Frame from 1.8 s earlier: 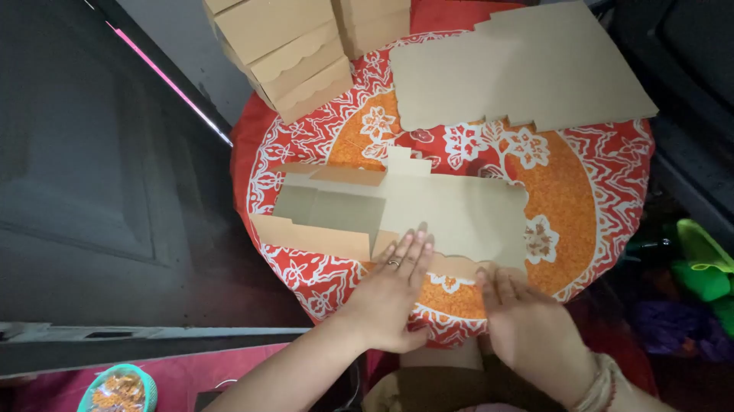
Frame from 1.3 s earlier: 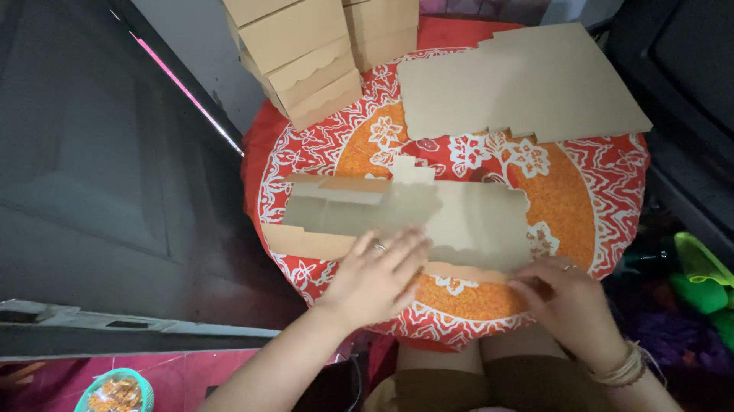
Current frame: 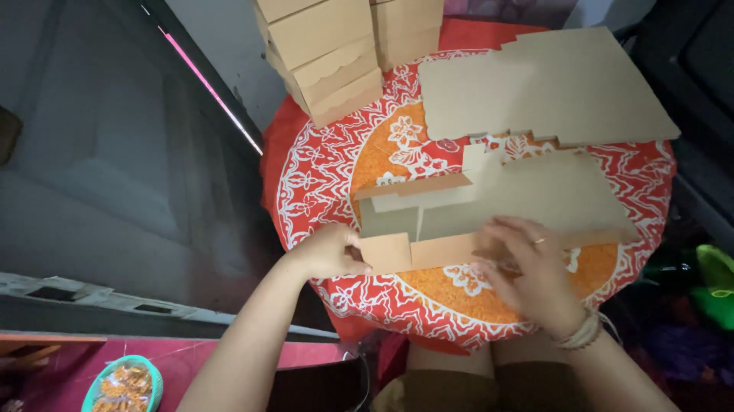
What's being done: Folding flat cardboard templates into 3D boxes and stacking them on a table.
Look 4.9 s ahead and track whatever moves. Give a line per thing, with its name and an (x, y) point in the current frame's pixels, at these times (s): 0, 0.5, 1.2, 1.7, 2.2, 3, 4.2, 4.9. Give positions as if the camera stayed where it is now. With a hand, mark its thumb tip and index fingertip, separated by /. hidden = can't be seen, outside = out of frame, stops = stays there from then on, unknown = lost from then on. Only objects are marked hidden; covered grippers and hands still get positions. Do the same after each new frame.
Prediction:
brown cardboard box template: (487, 209) (497, 209) (485, 216) (469, 215) (475, 217) (486, 219) (486, 209) (485, 209)
left hand: (369, 275)/(363, 265) (425, 258)/(425, 261) (413, 281)/(414, 279) (370, 293)/(391, 277) (388, 282)/(394, 271) (424, 257)/(414, 261) (418, 266)/(417, 266) (418, 263)/(422, 267)
right hand: (476, 264)/(485, 229) (466, 270)/(468, 264) (436, 182)/(424, 145) (415, 172)/(386, 141) (416, 161)/(415, 164) (423, 173)/(424, 166) (446, 284)/(434, 280) (436, 284)/(437, 297)

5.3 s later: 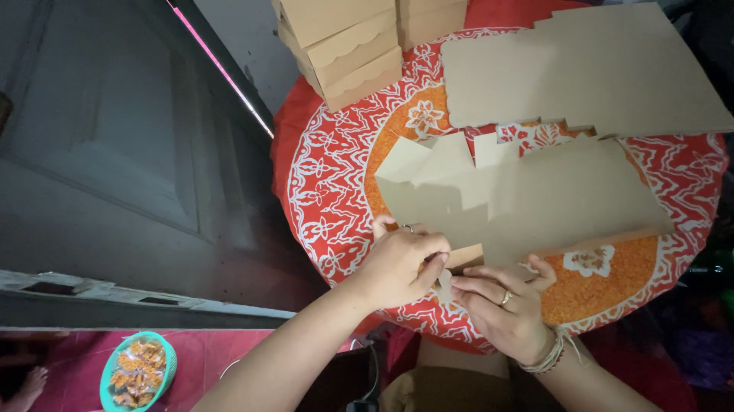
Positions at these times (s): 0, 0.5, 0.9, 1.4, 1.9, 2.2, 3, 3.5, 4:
left hand: (438, 256)/(437, 265) (440, 256)/(439, 268) (441, 256)/(441, 266) (444, 258)/(443, 268) (424, 276)/(429, 269) (422, 275)/(430, 269) (438, 280)/(435, 267) (432, 283)/(439, 272) (431, 286)/(446, 281)

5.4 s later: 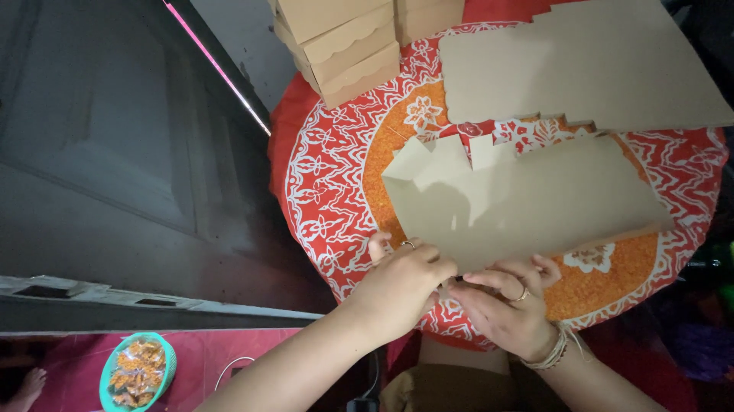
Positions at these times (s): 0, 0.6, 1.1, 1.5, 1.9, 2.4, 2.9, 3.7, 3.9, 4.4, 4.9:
brown cardboard box template: (516, 203) (517, 204) (519, 201) (516, 213) (505, 221) (509, 223) (498, 220) (472, 172) (478, 179) (505, 167) (512, 164)
left hand: (421, 295)/(442, 288) (432, 275)/(442, 287) (451, 296)/(442, 283) (435, 282)/(432, 283) (422, 239)/(417, 197) (380, 207)/(397, 195) (380, 212)/(371, 229) (374, 228)/(368, 236) (422, 254)/(400, 263) (433, 262)/(426, 240) (445, 244)/(426, 219)
right hand: (457, 282)/(452, 294) (455, 283)/(449, 288) (455, 276)/(476, 262) (491, 273)/(495, 259) (492, 294)/(499, 270) (494, 299)/(503, 260) (602, 250)/(583, 249) (477, 305)/(433, 267) (537, 233)/(520, 230) (520, 267)/(523, 241) (518, 234)/(519, 240)

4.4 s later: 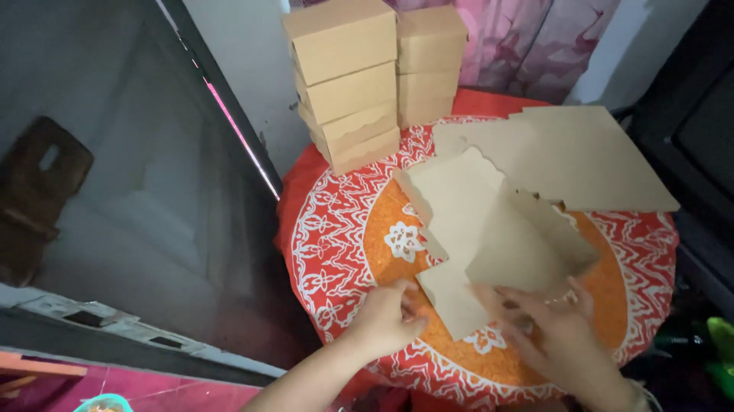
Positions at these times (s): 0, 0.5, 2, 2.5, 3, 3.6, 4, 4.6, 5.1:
brown cardboard box template: (487, 235) (493, 232) (471, 240) stops
left hand: (425, 318)/(418, 297) (436, 301)/(419, 278) (460, 328)/(442, 307) (467, 327)/(445, 301) (468, 328)/(445, 303) (468, 330)/(448, 299) (465, 331)/(444, 307) (465, 329)/(444, 311) (461, 321)/(446, 312)
right hand: (504, 325)/(505, 301) (501, 294)/(503, 301) (485, 312)/(483, 328) (486, 312)/(483, 322) (483, 312)/(480, 324) (486, 311)/(478, 321) (477, 317)/(469, 317) (477, 320)/(471, 317) (472, 330)/(457, 318)

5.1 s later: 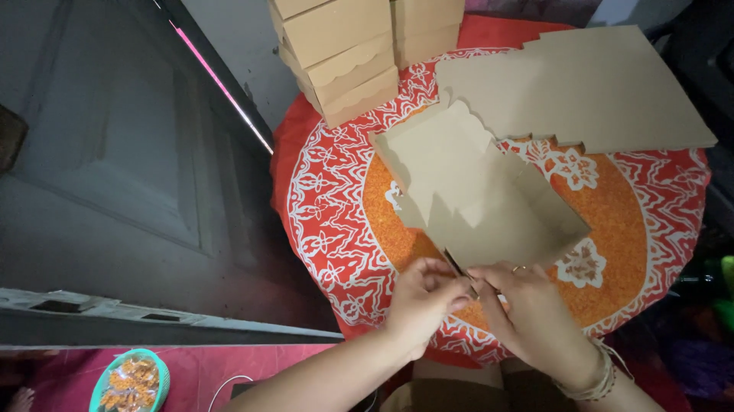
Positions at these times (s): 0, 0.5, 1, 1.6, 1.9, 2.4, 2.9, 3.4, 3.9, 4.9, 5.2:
brown cardboard box template: (476, 192) (473, 200) (451, 217) (452, 217) (452, 222) (486, 244) (482, 239) (471, 233) (458, 221) (446, 218) (443, 225)
left hand: (468, 280)/(452, 271) (442, 288)/(461, 266) (437, 309)/(463, 309) (455, 309)/(454, 315) (448, 304)/(452, 315) (435, 288)/(426, 252) (400, 256)/(382, 248) (416, 257)/(414, 241) (438, 292)/(425, 247) (424, 263)/(411, 250) (421, 261)/(405, 260)
right hand: (479, 289)/(463, 277) (465, 286)/(477, 298) (540, 238)/(573, 172) (551, 227)/(558, 240) (553, 223)/(554, 237) (567, 232)/(595, 247) (501, 166)/(503, 164) (484, 188)/(483, 169) (488, 174)/(471, 168) (471, 181)/(452, 169) (493, 193)/(486, 188)

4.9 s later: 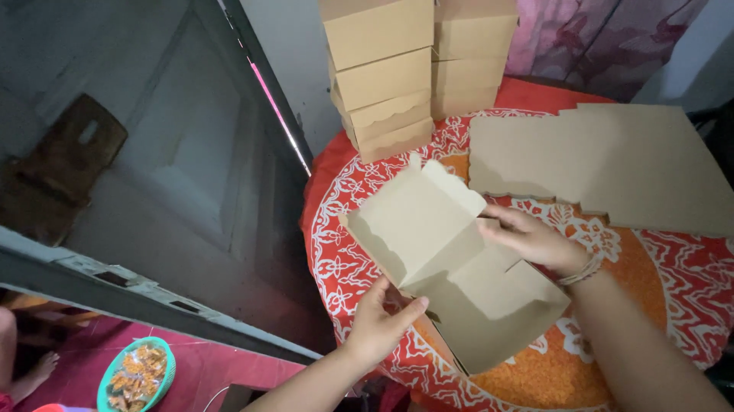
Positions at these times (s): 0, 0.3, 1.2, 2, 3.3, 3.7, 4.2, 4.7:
brown cardboard box template: (453, 261) (450, 268) (451, 268) (469, 271) (475, 270) (478, 276) (493, 279) (495, 284)
left hand: (424, 300)/(414, 286) (422, 298)/(407, 294) (423, 303)/(412, 286) (420, 295)/(410, 292) (434, 313)/(425, 299) (417, 308)/(410, 284) (416, 309)/(414, 302) (415, 311)/(411, 305)
right hand: (480, 231)/(465, 216) (504, 245)/(499, 240) (518, 247)/(495, 232) (492, 235)/(498, 241) (426, 299)/(415, 293) (432, 306)/(426, 297) (442, 295)/(443, 311) (441, 301)/(438, 315)

